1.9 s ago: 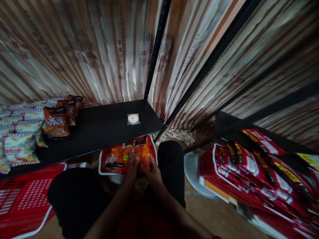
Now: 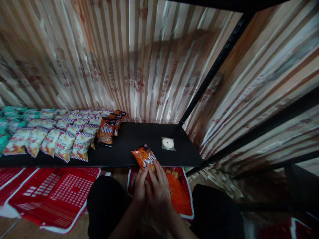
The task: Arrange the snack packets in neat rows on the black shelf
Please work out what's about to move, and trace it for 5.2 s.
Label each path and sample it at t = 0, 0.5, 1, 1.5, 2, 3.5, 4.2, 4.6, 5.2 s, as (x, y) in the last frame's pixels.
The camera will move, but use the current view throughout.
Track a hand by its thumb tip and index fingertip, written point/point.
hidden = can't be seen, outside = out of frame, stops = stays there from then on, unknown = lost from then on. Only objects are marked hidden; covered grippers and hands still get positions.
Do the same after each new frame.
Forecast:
orange snack bag with black trim: (145, 160) (137, 162) (133, 165) (136, 168) (122, 155) (101, 135) (103, 133) stops
left hand: (147, 168)/(149, 166) (137, 162)/(138, 160) (131, 166)/(136, 164) (134, 175)/(132, 166) (120, 161)/(116, 155) (106, 153)/(100, 143) (109, 151)/(103, 141) (109, 151)/(103, 141) (108, 157)/(108, 149)
right hand: (148, 180)/(147, 166) (147, 174)/(145, 165) (137, 176)/(138, 170) (139, 179)/(139, 175) (122, 165)/(124, 163) (105, 144)/(107, 139) (109, 144)/(111, 137) (110, 145)/(112, 138) (125, 157)/(123, 149)

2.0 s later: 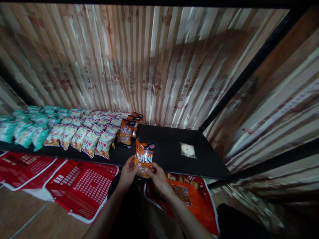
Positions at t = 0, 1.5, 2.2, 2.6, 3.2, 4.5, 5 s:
orange snack bag with black trim: (144, 158) (122, 136) stops
orange snack bag with black trim: (157, 186) (157, 186) (157, 186) (157, 186) (157, 186) (162, 184) (169, 190)
left hand: (141, 164)/(136, 157) (126, 154)/(121, 144) (128, 153)/(123, 142) (128, 153)/(124, 142) (128, 158)/(128, 150) (157, 189)/(158, 181) (168, 201)/(164, 191)
right hand: (144, 168)/(145, 166) (125, 145)/(126, 141) (128, 146)/(130, 139) (129, 147)/(130, 140) (144, 160)/(141, 152) (167, 189)/(167, 185) (178, 193)/(172, 192)

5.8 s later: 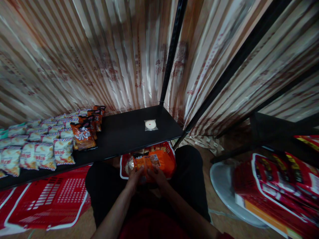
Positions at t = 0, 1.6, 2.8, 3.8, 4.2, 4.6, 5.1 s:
orange snack bag with black trim: (144, 167) (139, 166) (128, 163) (125, 157) (116, 154) (105, 145) (81, 142)
left hand: (143, 165)/(145, 166) (132, 161)/(136, 162) (123, 161)/(130, 163) (123, 160)/(127, 154) (115, 159)/(119, 151) (101, 150)/(99, 146) (86, 158)/(77, 152)
right hand: (148, 169)/(147, 165) (140, 163)/(139, 163) (135, 165)/(132, 159) (131, 164)/(134, 156) (116, 165)/(118, 159) (103, 153)/(108, 148) (84, 149)/(88, 144)

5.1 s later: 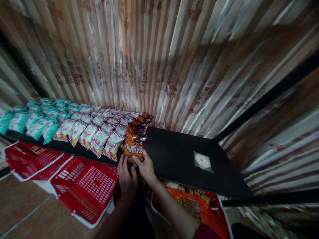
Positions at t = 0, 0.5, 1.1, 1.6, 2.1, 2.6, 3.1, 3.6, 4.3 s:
left hand: (131, 166)/(127, 156) (131, 160)/(125, 151) (134, 158)/(124, 150) stops
right hand: (134, 156)/(136, 151) (130, 153)/(133, 147) (143, 150)/(141, 146) (146, 135)/(147, 132) (145, 134)/(146, 134) (146, 133)/(146, 133) (143, 136)/(143, 135) (144, 135)/(143, 133) (141, 142)/(140, 143)

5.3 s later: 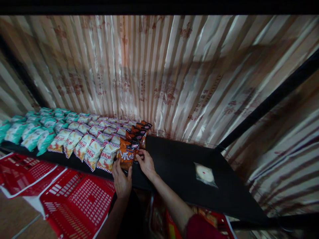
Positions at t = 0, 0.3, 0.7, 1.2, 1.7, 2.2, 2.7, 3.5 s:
flat orange snack packet with window: hidden hidden (203, 235) (203, 235) (203, 235) (203, 235) outside outside
left hand: (129, 166)/(120, 158) (130, 167)/(121, 159) (129, 169)/(118, 160) (121, 169)/(111, 162) (127, 171)/(124, 166) (133, 177)/(129, 179) (150, 200)/(146, 199) outside
right hand: (137, 155)/(138, 151) (136, 158)/(137, 153) (138, 161)/(138, 156) (141, 166)/(141, 162) (146, 171)/(144, 167) (178, 211)/(174, 211) outside/(191, 223) outside/(193, 216)

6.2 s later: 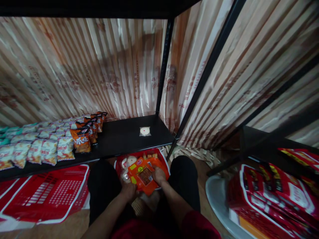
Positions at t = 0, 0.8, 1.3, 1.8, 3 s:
flat orange snack packet with window: (145, 175) (136, 172) (132, 158) (134, 160) (133, 155)
left hand: (137, 195)/(136, 194) (136, 186)/(137, 187) (128, 162)/(130, 164) (129, 163)/(129, 164) (136, 162)/(138, 160)
right hand: (154, 174)/(151, 169) (145, 170)/(143, 171) (140, 159)/(139, 159) (137, 164)/(137, 160) (135, 165)/(133, 159)

